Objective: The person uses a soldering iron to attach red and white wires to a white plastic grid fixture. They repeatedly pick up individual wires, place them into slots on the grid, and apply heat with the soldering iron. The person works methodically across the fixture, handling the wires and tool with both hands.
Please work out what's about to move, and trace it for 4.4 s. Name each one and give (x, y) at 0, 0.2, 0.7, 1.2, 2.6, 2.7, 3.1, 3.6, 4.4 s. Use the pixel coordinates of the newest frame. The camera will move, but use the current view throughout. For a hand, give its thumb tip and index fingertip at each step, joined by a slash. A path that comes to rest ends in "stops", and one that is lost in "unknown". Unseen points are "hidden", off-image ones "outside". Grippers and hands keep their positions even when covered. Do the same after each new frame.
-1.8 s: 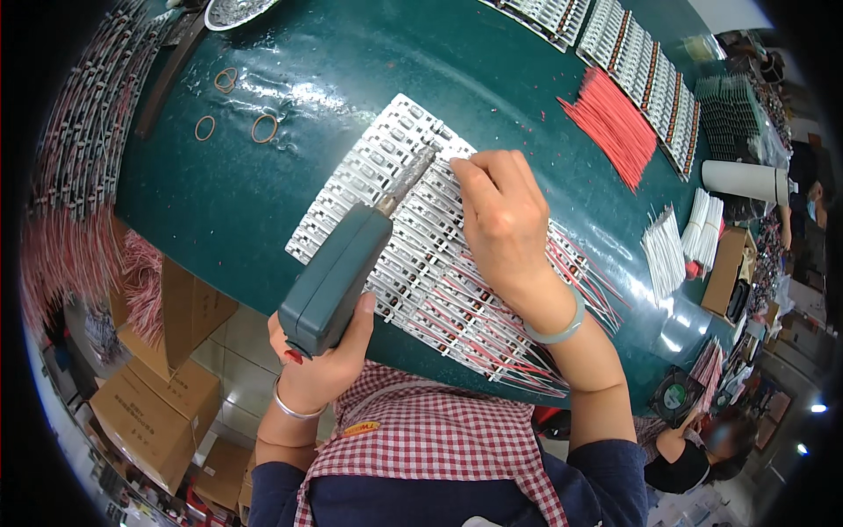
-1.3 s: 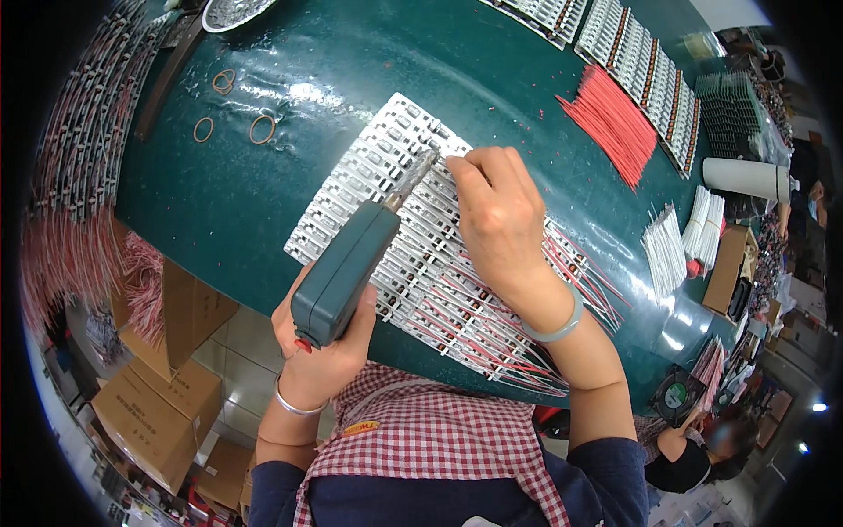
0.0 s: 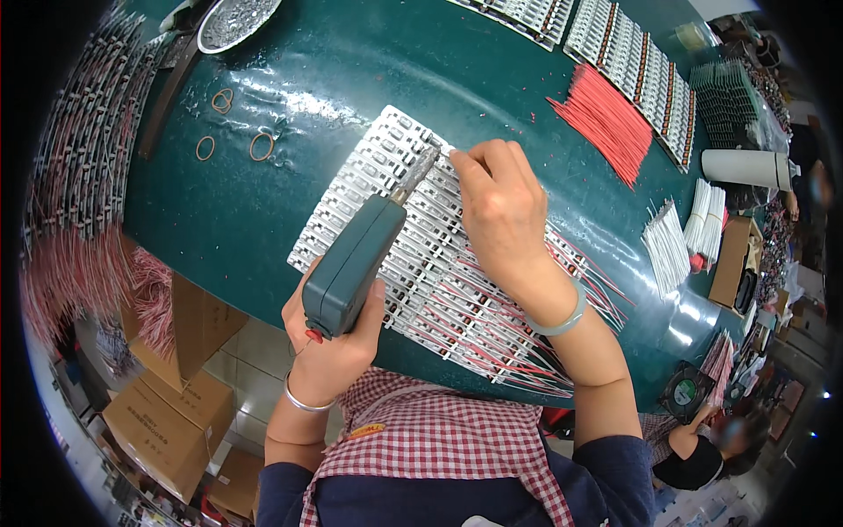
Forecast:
dark green soldering gun: (366, 244) (357, 245) (311, 257) (298, 271) (329, 239) (342, 233) (371, 226) (374, 224) (348, 242)
bunch of red wires: hidden hidden hidden (582, 108) (462, 152) (459, 153) (455, 152) (452, 153) (447, 160)
left hand: (376, 287)/(364, 264) (373, 290)/(360, 267) (343, 292)/(324, 265) (339, 303)/(317, 277) (356, 286)/(337, 254) (368, 284)/(352, 258) (383, 272)/(372, 248) (386, 270)/(374, 250) (374, 284)/(362, 271)
right hand: (467, 178)/(461, 155) (467, 177)/(461, 157) (523, 155)/(518, 137) (580, 116)/(579, 108) (479, 159)/(466, 145) (475, 162)/(465, 150) (477, 167)/(462, 145) (474, 170)/(463, 147) (472, 179)/(463, 155)

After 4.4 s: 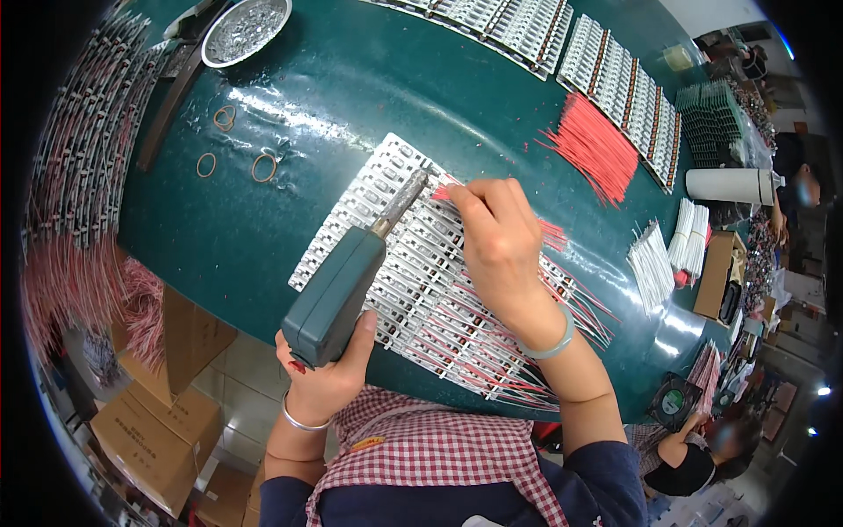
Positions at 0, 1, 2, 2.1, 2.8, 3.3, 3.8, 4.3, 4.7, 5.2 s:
dark green soldering gun: (346, 277) (340, 281) (352, 285) (352, 285) (334, 298) (344, 298) (328, 306) (328, 314) (338, 311) (321, 318)
bunch of red wires: (445, 195) (440, 195) (433, 207) (432, 207) (427, 216) (425, 217) (424, 216) (417, 229) stops
left hand: (372, 318)/(360, 306) (366, 322)/(351, 305) (367, 324)/(356, 307) (367, 324)/(356, 308) (356, 337)/(343, 319) (362, 334)/(350, 324) (352, 342)/(337, 324) (351, 346)/(337, 334) (351, 344)/(342, 333) (345, 350)/(331, 337)
right hand: (469, 214)/(461, 191) (460, 214)/(452, 196) (452, 224)/(444, 202) (452, 224)/(444, 202) (447, 237)/(441, 215) (446, 236)/(440, 212) (447, 235)/(440, 215) (440, 245)/(432, 223) stops

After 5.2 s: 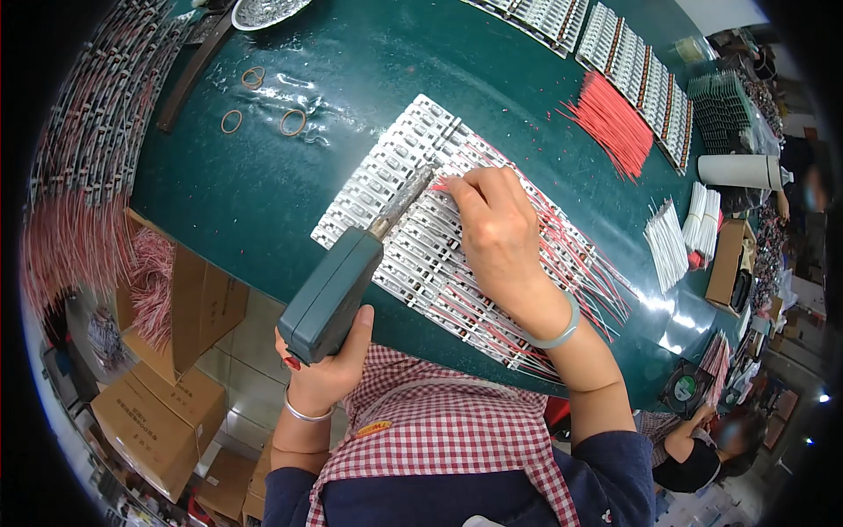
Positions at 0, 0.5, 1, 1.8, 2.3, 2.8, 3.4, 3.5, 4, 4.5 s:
dark green soldering gun: (342, 275) (346, 280) (354, 276) (334, 292) (345, 289) (327, 294) (327, 302) (332, 301) (340, 299) (315, 311)
bunch of red wires: (441, 186) (434, 198) (433, 197) (427, 209) (427, 208) (425, 208) (422, 213) stops
left hand: (365, 310)/(352, 295) (365, 316)/(354, 302) (366, 312)/(355, 297) (357, 325)/(343, 306) (359, 322)/(347, 309) (344, 329)/(332, 304) (351, 333)/(337, 317) (352, 333)/(341, 320) (353, 331)/(342, 320) (339, 340)/(322, 311)
right hand: (465, 203)/(458, 180) (459, 215)/(451, 192) (456, 216)/(450, 191) (452, 227)/(443, 205) (451, 223)/(444, 200) (449, 226)/(442, 201) (447, 229)/(435, 213) stops

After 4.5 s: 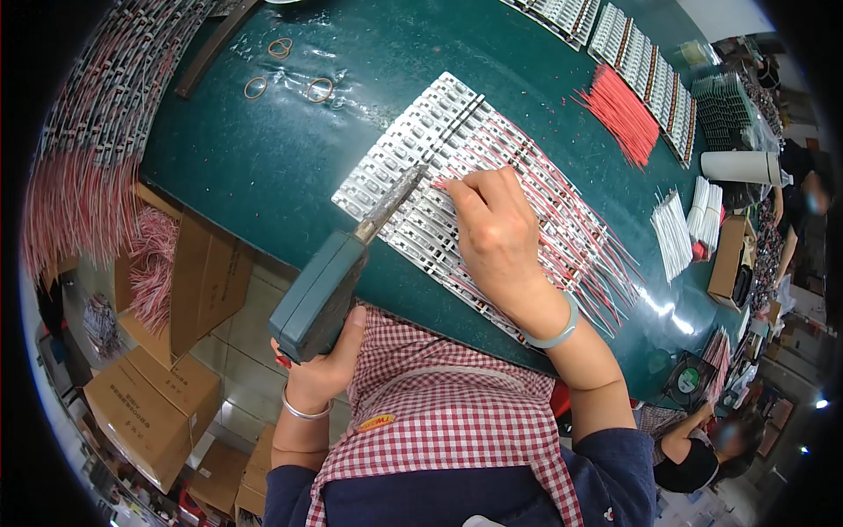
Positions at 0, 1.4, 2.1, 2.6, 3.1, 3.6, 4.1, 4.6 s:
dark green soldering gun: (329, 279) (330, 294) (342, 290) (328, 298) (332, 302) (336, 300) (304, 304) (297, 294)
bunch of red wires: (443, 186) (433, 200) (429, 201) (428, 201) (426, 211) (425, 210) hidden hidden
left hand: (351, 312)/(336, 279) (354, 324)/(342, 306) (356, 324)/(346, 304) (352, 331)/(338, 312) (350, 334)/(338, 318) (352, 333)/(342, 317) (333, 329)/(316, 303) (326, 320)/(306, 295)
right hand: (462, 203)/(455, 186) (453, 220)/(448, 199) (448, 225)/(440, 202) (447, 223)/(440, 202) (445, 233)/(436, 215) (446, 231)/(439, 215) (499, 192)/(494, 182) (592, 110)/(596, 109)

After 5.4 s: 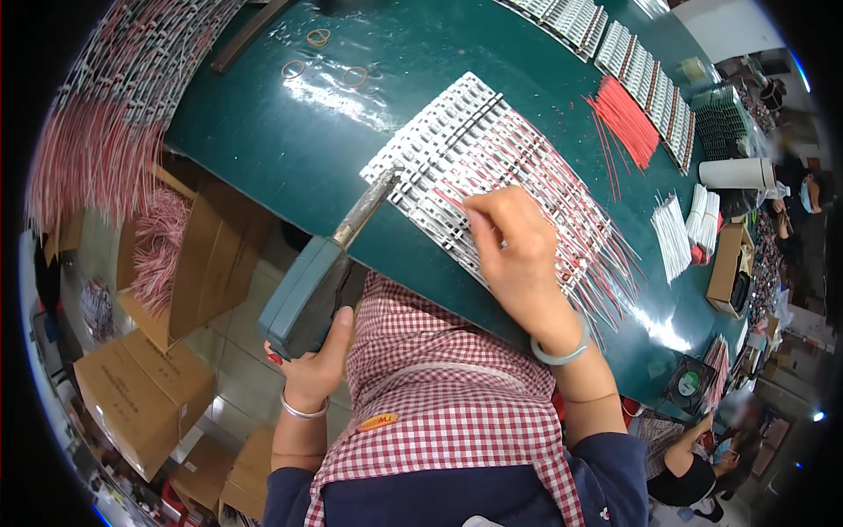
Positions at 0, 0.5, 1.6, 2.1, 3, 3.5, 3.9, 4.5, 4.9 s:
dark green soldering gun: (314, 282) (330, 292) (343, 283) (335, 287) (329, 296) (339, 294) (330, 296) (341, 293) (299, 290)
few red wires: (457, 203) (443, 217) (444, 212) (436, 213) (424, 213) (423, 210) (423, 209) (423, 207) hidden
left hand: (340, 313)/(321, 285) (352, 326)/(342, 309) (359, 317)/(348, 304) (358, 321)/(345, 306) (351, 329)/(340, 313) (355, 325)/(346, 315) (352, 328)/(340, 315) (357, 322)/(348, 312) (330, 318)/(312, 298)
right hand: (475, 216)/(476, 208) (455, 229)/(457, 221) (456, 225)/(458, 219) unknown

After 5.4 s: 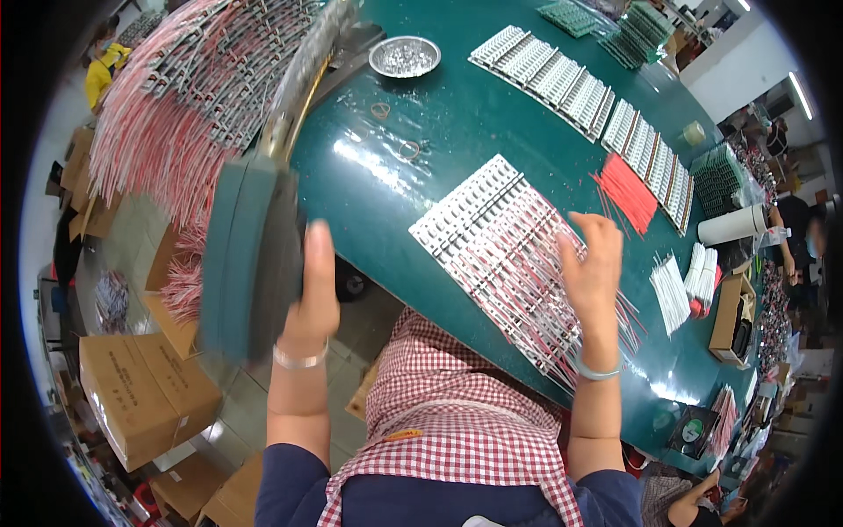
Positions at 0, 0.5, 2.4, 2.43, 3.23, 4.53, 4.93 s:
dark green soldering gun: (253, 237) (309, 138) (238, 337) (241, 328) (413, 179) (320, 154) (320, 145)
white grid panel with wires: (511, 261) (503, 263) (203, 16) stops
left hand: (318, 212)/(292, 183) (335, 155)/(328, 158) (270, 337)/(257, 327) (270, 330)/(258, 318) (436, 211)/(435, 216) (278, 148)/(276, 148) (256, 151)/(254, 149)
right hand: (557, 241)/(571, 226) (557, 256)/(576, 244) (277, 41)/(282, 51) (295, 65)/(300, 77) (439, 233)/(441, 213) (371, 172)/(362, 153) (351, 131)/(350, 117)

